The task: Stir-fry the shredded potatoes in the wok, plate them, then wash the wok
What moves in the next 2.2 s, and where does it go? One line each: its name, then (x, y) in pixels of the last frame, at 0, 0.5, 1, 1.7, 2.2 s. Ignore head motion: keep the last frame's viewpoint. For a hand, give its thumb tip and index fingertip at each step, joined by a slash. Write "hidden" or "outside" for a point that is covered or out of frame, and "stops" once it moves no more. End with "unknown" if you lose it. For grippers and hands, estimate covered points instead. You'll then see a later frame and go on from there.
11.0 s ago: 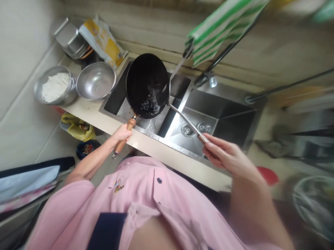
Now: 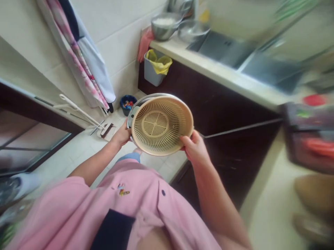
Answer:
beige plastic colander with nested steel basin: (162, 126) (192, 121) (265, 91) (225, 96) (261, 54)
steel basin: (130, 118) (149, 108) (178, 102) (178, 97) (203, 66)
empty shiny steel bowl: (193, 31) (193, 31) (193, 31) (193, 31) (149, 48)
left hand: (140, 127)/(137, 116) (157, 124)/(155, 109) (174, 101)/(169, 89) (165, 92)/(164, 79) (143, 82)/(140, 80)
right hand: (180, 136)/(182, 132) (211, 141)/(216, 138) (253, 129)/(262, 122) (221, 114)/(229, 107) (249, 88)/(263, 81)

